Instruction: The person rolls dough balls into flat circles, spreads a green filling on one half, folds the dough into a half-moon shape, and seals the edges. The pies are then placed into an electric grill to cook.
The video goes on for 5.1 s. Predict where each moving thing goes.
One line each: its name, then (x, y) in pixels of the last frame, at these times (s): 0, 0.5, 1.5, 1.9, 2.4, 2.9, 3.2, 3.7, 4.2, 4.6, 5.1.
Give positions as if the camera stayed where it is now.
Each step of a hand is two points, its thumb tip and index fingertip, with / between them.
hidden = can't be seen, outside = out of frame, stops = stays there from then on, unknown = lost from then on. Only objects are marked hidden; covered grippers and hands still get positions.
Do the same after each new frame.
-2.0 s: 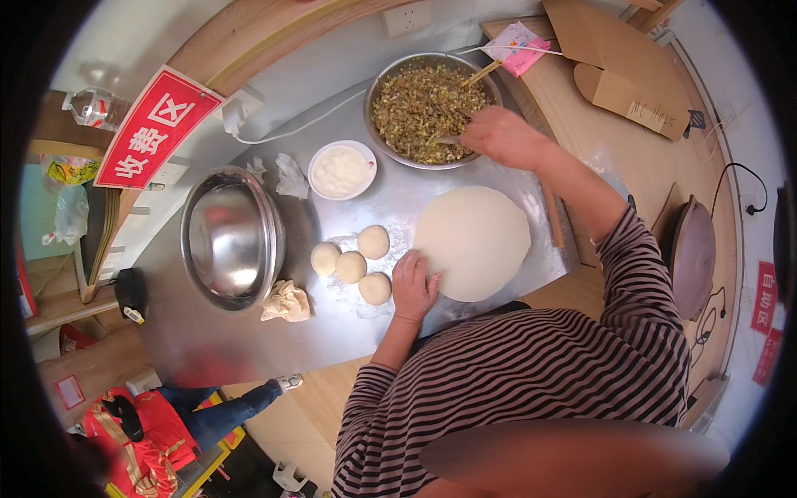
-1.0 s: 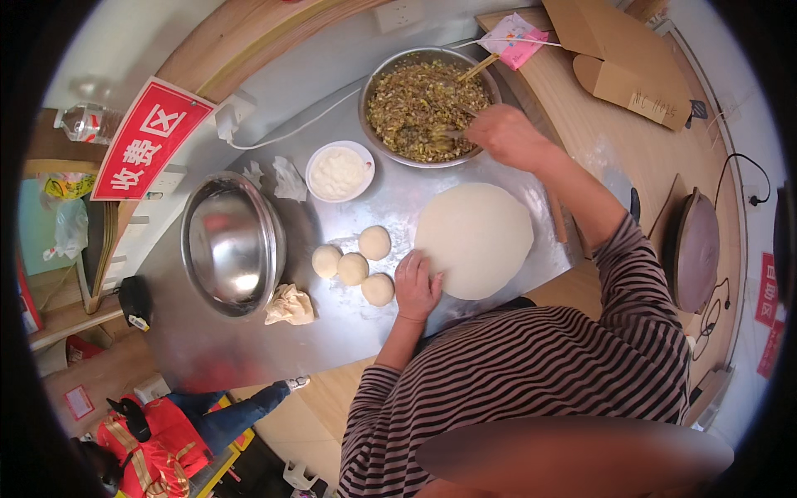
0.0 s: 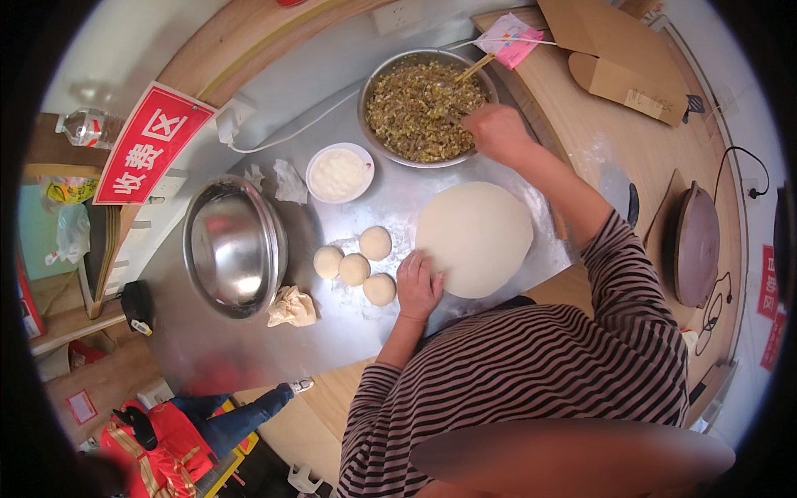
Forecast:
small metal spoon: (453, 118) (446, 129) (489, 152) (475, 226) (477, 232) (466, 123) (451, 112) (463, 128) (497, 158) (493, 219) (480, 220)
left hand: (441, 272)/(428, 258) (440, 273)/(428, 258) (431, 268)/(421, 254) (431, 268)/(420, 253) (428, 266)/(416, 250) stops
right hand: (477, 134)/(475, 132) (451, 128)/(456, 125) (511, 153)/(509, 158) (496, 249)/(494, 240) (498, 257)/(496, 248) (483, 147)/(486, 145) (463, 116)/(466, 118) (466, 116)/(465, 121) (522, 160)/(521, 165) (511, 244)/(509, 236) (503, 237)/(498, 241)

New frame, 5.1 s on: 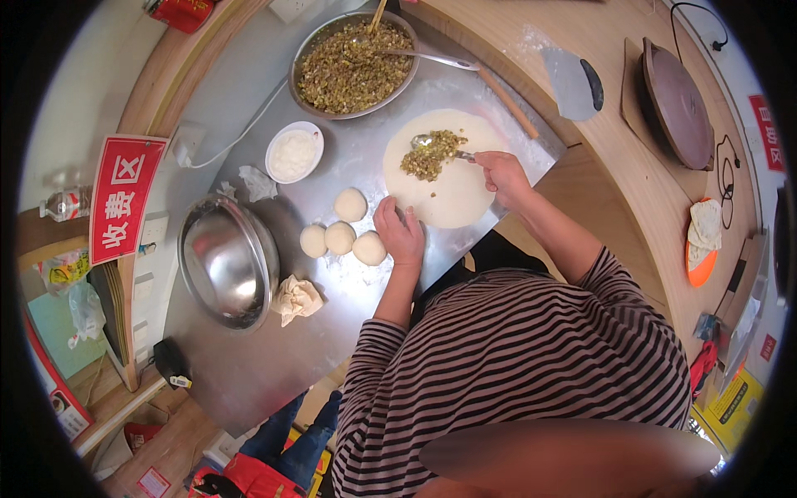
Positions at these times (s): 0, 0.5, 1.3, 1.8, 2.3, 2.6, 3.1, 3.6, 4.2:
small metal spoon: (446, 149) (433, 160) (468, 150) (425, 160) (439, 179) (434, 183) (461, 149) (444, 179) (396, 69)
right hand: (475, 157)/(472, 164) (461, 161)/(460, 162) (495, 159)/(493, 164) (452, 158)/(453, 163) (467, 175)/(464, 178) (457, 180)/(455, 181) (483, 152)/(481, 153) (475, 173)/(472, 176) (417, 71)/(419, 73)

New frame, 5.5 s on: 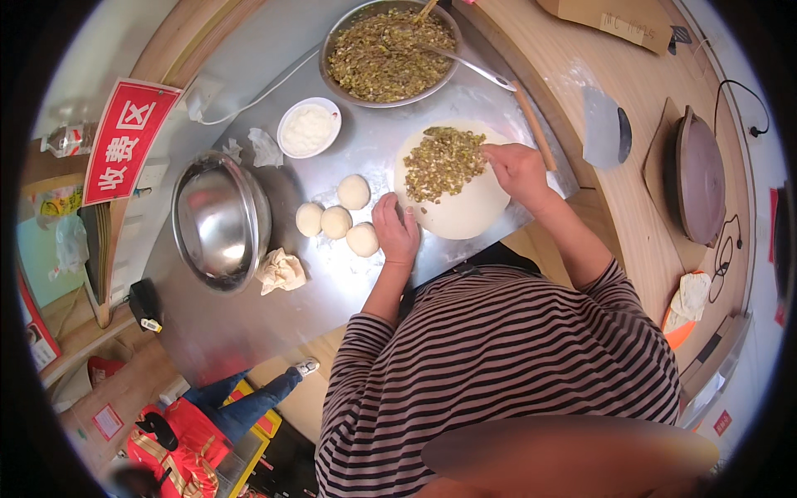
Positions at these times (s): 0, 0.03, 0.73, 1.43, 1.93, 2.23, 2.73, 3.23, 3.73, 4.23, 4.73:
small metal spoon: (460, 139) (461, 137) (492, 150) (494, 153) (475, 143) (452, 153) (453, 170) (448, 189) (502, 165) (443, 73) (413, 60)
right hand: (488, 157)/(486, 151) (488, 154)/(485, 150) (518, 155)/(516, 158) (524, 161)/(520, 162) (499, 147)/(496, 151) (478, 154)/(477, 160) (457, 168)/(459, 174) (464, 185)/(463, 186) (527, 174)/(522, 174) (471, 83)/(469, 87) (432, 62)/(432, 64)

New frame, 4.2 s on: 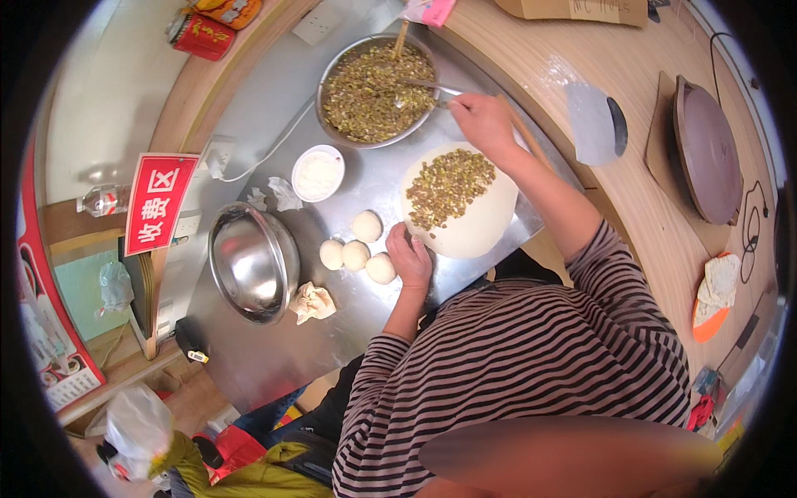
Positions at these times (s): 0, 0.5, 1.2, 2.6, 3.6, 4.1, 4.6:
small metal spoon: (426, 103) (401, 93) (429, 92) (501, 175) (508, 165) (499, 183) (477, 205)
right hand: (453, 108)/(454, 111) (419, 92)/(420, 93) (443, 97)/(446, 101) (526, 181)/(524, 181) (528, 176)/(526, 177) (520, 190)/(520, 191) (501, 209)/(500, 208)

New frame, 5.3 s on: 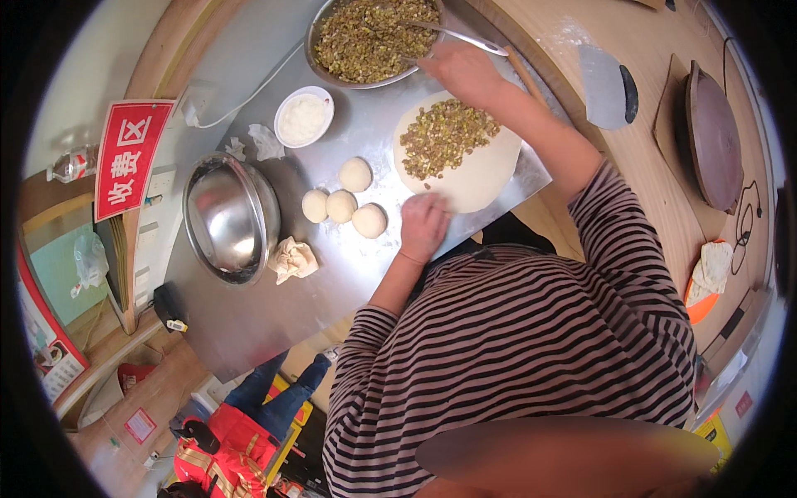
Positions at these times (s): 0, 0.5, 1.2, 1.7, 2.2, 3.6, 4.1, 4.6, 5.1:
small metal spoon: (406, 60) (425, 55) stops
flat dough circle: (457, 152) (457, 149) (453, 151) (455, 148) (443, 138) (446, 138) (442, 138) stops
left hand: (445, 214)/(442, 200) (456, 214)/(459, 205) (465, 216)/(464, 204) (458, 201)/(453, 191) (416, 147)/(407, 138) (435, 175)/(407, 145) (498, 166)/(483, 115) (504, 167)/(496, 117) (507, 164)/(491, 112)
right hand: (435, 73)/(425, 60) (512, 179)/(509, 167) (502, 137)/(500, 113) (495, 188)/(490, 178) (460, 121)/(461, 116) (468, 165)/(456, 115) (516, 122)/(516, 116) (507, 118)/(506, 119) (502, 150)/(497, 120)

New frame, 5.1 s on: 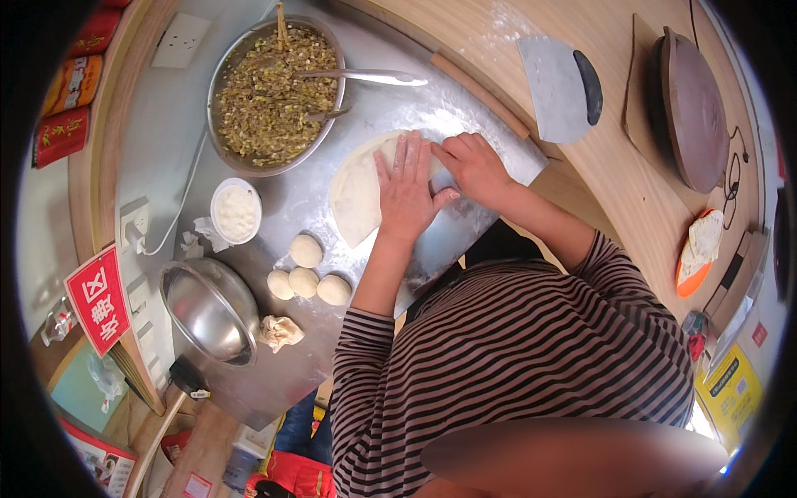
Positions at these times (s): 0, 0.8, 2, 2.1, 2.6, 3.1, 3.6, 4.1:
right hand: (449, 177)/(435, 147) (452, 154)/(451, 151) (425, 147)/(426, 127) (422, 137)/(424, 125) (423, 139)/(413, 131) (442, 149)/(415, 133) (441, 147)/(420, 134) (394, 135)/(395, 133)

